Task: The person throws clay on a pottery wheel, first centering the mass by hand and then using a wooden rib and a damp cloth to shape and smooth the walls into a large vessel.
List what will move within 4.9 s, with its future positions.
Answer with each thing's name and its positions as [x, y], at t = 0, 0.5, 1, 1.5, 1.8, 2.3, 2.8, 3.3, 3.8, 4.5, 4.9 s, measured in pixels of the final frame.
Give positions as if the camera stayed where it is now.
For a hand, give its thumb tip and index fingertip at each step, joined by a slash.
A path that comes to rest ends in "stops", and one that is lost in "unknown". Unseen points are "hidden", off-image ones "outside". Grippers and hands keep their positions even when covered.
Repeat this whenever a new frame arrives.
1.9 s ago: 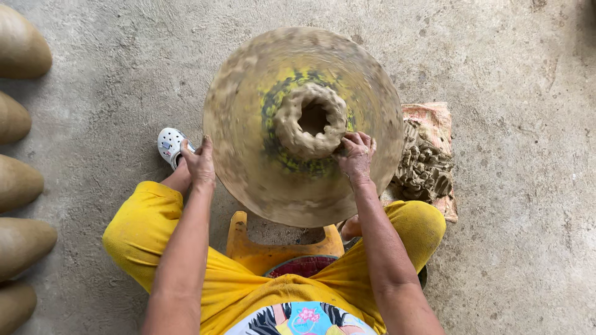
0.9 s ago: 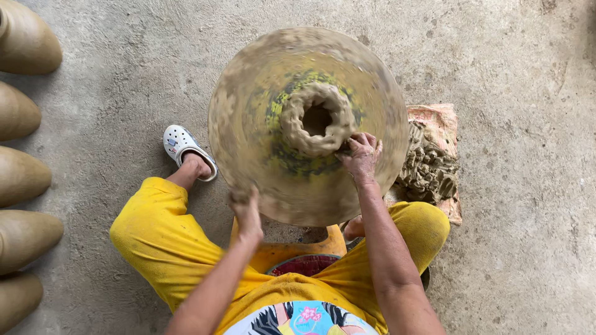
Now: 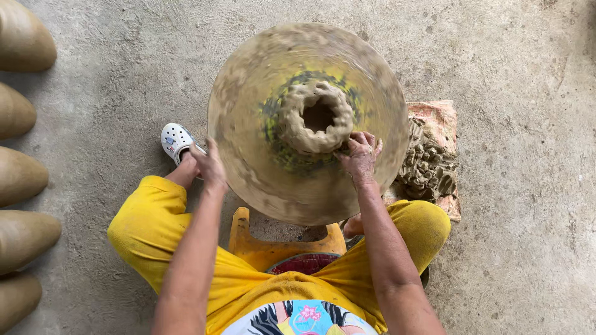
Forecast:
round pottery wheel: [307, 124] [306, 124] [307, 122] [307, 123] [307, 124] [309, 123] [309, 123] [313, 124] [311, 114] stops
left hand: [211, 135]/[187, 140] [214, 127]/[190, 123] [262, 200]/[232, 201] [263, 199]/[236, 194] [264, 200]/[237, 193] [261, 198]/[232, 195] [261, 197]/[232, 193] [263, 195]/[232, 191] [228, 183]/[204, 176] [225, 180]/[206, 168] [233, 182]/[219, 167]
right hand: [335, 155]/[343, 141] [337, 153]/[344, 139] [333, 153]/[342, 141] [336, 155]/[343, 142] [334, 154]/[343, 141] [332, 156]/[342, 142] [330, 154]/[343, 142] [323, 165]/[340, 161] outside [426, 244]/[433, 249] [374, 248]/[379, 248]

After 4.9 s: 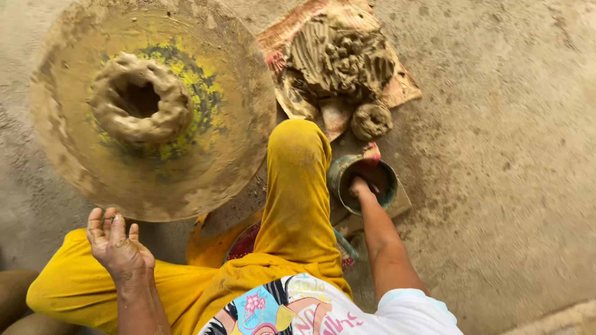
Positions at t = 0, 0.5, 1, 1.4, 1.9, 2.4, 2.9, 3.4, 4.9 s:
round pottery wheel: [154, 104] [154, 104] [154, 104] [200, 129] [182, 115] [175, 121] [192, 117] [167, 119] [160, 120]
hollow wet clay vessel: [140, 99] [140, 99] [140, 99] [140, 99] [169, 107] [175, 112] [172, 114] stops
left hand: [117, 218]/[95, 212] [137, 218]/[125, 207] [152, 204]/[128, 196] [107, 152]/[87, 157] [135, 183]/[130, 196] [99, 184]/[90, 193] [76, 133]/[56, 142] [118, 198]/[116, 207] [151, 206]/[132, 212]
right hand: [346, 185]/[352, 182] [347, 186]/[351, 184] [350, 181]/[349, 179] [298, 118]/[276, 102] [181, 96]/[161, 46] [186, 98]/[187, 67] [191, 102]/[185, 70] [190, 104]/[189, 71] [189, 98]/[183, 68]

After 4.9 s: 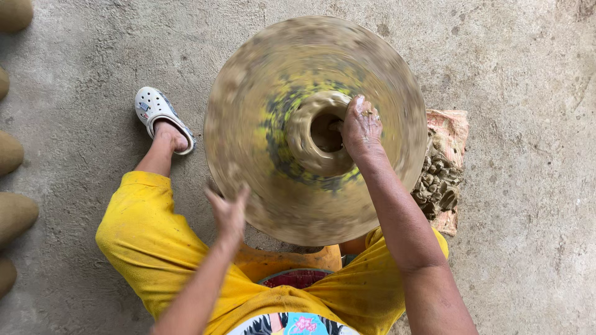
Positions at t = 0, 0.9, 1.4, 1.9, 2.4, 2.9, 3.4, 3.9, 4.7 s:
left hand: [248, 188]/[215, 176] [201, 68]/[182, 57] [259, 216]/[247, 209] [227, 178]/[204, 179] [202, 107]/[179, 94] [307, 266]/[306, 256] [304, 267]/[296, 255] [303, 266]/[298, 249] [303, 266]/[299, 250]
right hand: [339, 126]/[356, 105] [348, 128]/[355, 111] [345, 126]/[354, 110] [343, 126]/[357, 106] [344, 124]/[357, 108] [333, 134]/[362, 107] [334, 140]/[361, 111] [329, 140]/[361, 109] [329, 139]/[362, 104]

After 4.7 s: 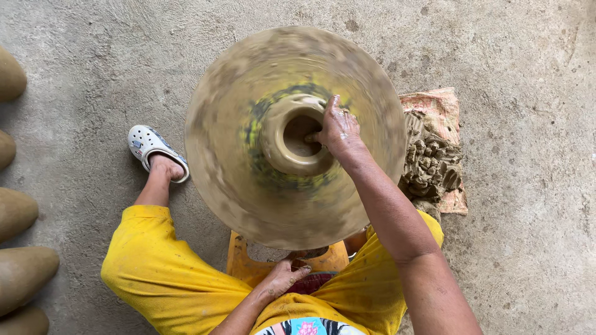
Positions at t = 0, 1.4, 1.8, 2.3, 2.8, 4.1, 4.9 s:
round pottery wheel: [295, 138] [336, 140] stops
hollow wet clay vessel: [301, 135] [350, 143] stops
red damp cloth: hidden [439, 247] [439, 247] [439, 247] [439, 247] [417, 235] [406, 262]
left hand: [310, 269]/[305, 254] [291, 260]/[289, 241] [281, 258]/[281, 239] [283, 260]/[282, 240] [282, 257]/[284, 235] [279, 257]/[278, 235] [284, 258]/[285, 236]
right hand: [309, 141]/[334, 102] [481, 183]/[479, 170] [386, 265]/[379, 262] [376, 250]/[378, 250] [375, 287]/[376, 266] [394, 234]/[393, 236] [377, 249]/[377, 241]

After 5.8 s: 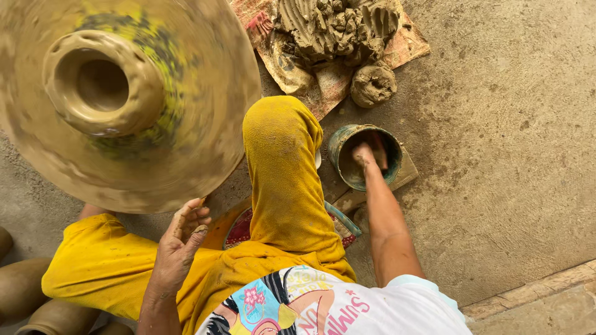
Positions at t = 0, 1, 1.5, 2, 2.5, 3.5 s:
red damp cloth: hidden hidden [411, 180] [446, 219] [447, 221] [399, 186]
left hand: [205, 230]/[198, 202] [224, 224]/[218, 185] [385, 195]/[408, 167] [426, 194]/[439, 189] [418, 205]/[461, 193] [394, 178]/[397, 179]
right hand: [357, 148]/[355, 144] [355, 151]/[353, 150] [402, 156]/[404, 151] [426, 199]/[453, 202] [395, 195]/[399, 186] [367, 181]/[367, 170]

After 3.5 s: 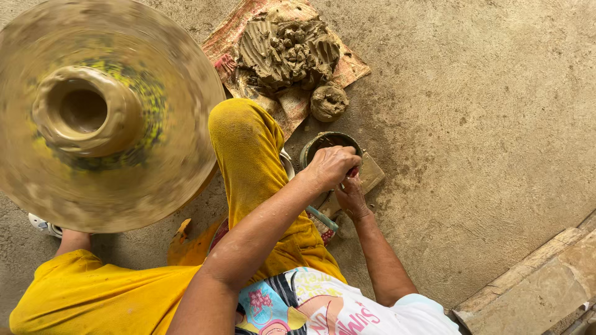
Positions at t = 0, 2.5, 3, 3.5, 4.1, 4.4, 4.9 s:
round pottery wheel: [102, 115] [128, 137] [85, 161] [130, 153] [148, 150] [151, 153] [155, 153]
hollow wet clay vessel: [86, 111] [86, 111] [86, 111] [118, 147] [138, 150] stops
red damp cloth: [352, 172] outside [23, 113] [141, 127] [158, 132] stops
left hand: [349, 169]/[352, 170] [121, 229]/[112, 236] [51, 192]/[35, 184] [65, 183]/[8, 195] [150, 232]/[132, 247] [79, 212]/[72, 217] [158, 236]/[150, 259]
right hand: [333, 184]/[331, 174] outside outside [135, 120]/[131, 88] [158, 133]/[161, 109] stops

